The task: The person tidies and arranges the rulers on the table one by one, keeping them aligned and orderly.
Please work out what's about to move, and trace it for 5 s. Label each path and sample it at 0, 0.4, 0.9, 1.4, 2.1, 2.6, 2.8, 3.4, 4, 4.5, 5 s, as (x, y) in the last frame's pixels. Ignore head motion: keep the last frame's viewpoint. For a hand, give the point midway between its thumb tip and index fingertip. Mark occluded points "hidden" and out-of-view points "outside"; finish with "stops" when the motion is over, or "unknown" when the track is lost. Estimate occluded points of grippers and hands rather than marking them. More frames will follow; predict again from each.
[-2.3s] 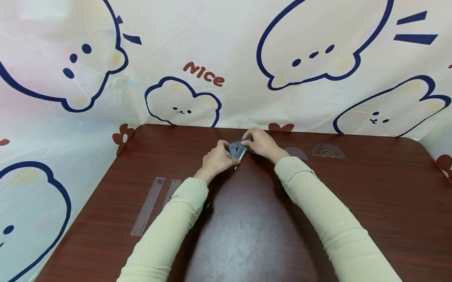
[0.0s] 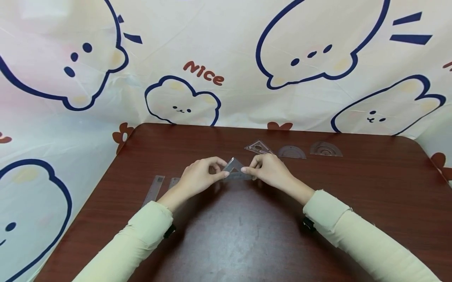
gray-green transparent set square: (234, 170) (232, 179) (229, 190) (224, 203) (213, 216) (204, 225) (202, 226) (198, 229) (198, 229) (198, 230) (201, 232)
left hand: (224, 170) (221, 181) (216, 191) (212, 202) (200, 216) (193, 225) (190, 227) (186, 229) (185, 228) (187, 221) (203, 211)
right hand: (241, 172) (238, 181) (235, 192) (228, 202) (215, 217) (208, 226) (205, 228) (202, 232) (201, 231) (201, 228) (215, 212)

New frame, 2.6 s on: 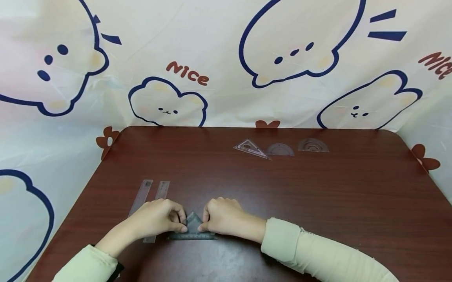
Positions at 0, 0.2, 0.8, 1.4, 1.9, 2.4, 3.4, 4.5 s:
gray-green transparent set square: (193, 228) (190, 229) (185, 233) (185, 234) (186, 235) (193, 239) stops
left hand: (181, 229) (178, 230) (174, 233) (173, 232) (176, 224) (192, 213) (217, 200) (229, 178)
right hand: (197, 229) (194, 231) (191, 235) (190, 234) (191, 230) (204, 214) (240, 190) (269, 168)

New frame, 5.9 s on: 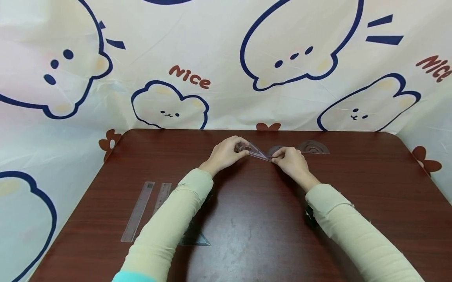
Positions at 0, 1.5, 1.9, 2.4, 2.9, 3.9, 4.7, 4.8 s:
pink transparent set square: (252, 150) (253, 151) (253, 153) (252, 153) (251, 153) (248, 153) (247, 162) (247, 163)
left hand: (244, 149) (249, 148) (248, 150) (245, 151) (244, 149) (240, 149) (238, 159) (239, 160)
right hand: (268, 158) (264, 160) (264, 160) (264, 160) (264, 160) (263, 160) (263, 166) (264, 167)

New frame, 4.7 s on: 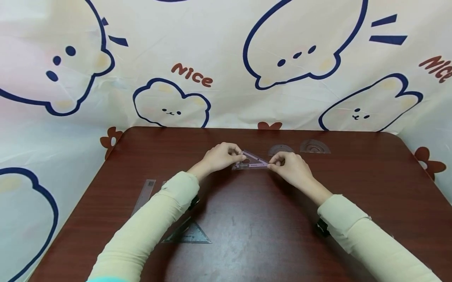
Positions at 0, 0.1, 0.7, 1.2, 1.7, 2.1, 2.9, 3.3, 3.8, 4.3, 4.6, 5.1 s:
pink transparent set square: (249, 161) (249, 162) (250, 168) (247, 178) (246, 188) (243, 195) (241, 213) (240, 222) (237, 229) (237, 231) stops
left hand: (240, 158) (240, 159) (240, 164) (237, 173) (237, 183) (233, 191) (231, 208) (229, 216) (226, 224) (226, 227) stops
right hand: (264, 165) (265, 166) (266, 175) (264, 184) (264, 194) (262, 201) (261, 218) (261, 228) (258, 235) (258, 238) stops

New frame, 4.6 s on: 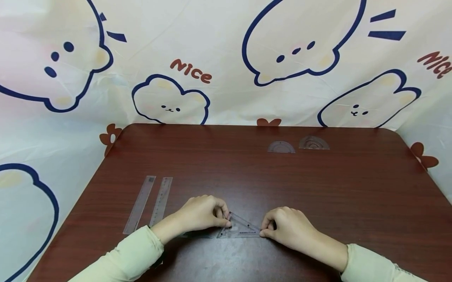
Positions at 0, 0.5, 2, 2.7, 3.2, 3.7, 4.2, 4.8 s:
left hand: (224, 223) (224, 224) (240, 210) (252, 187) (257, 172) (258, 163) (260, 152) (266, 147)
right hand: (257, 234) (258, 236) (265, 213) (280, 189) (288, 175) (286, 164) (287, 156) (291, 151)

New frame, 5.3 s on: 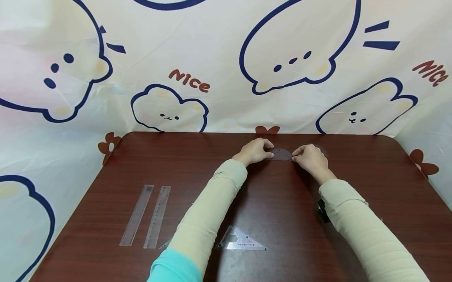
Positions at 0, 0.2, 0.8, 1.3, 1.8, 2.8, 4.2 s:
left hand: (269, 151) (272, 151) (272, 155) stops

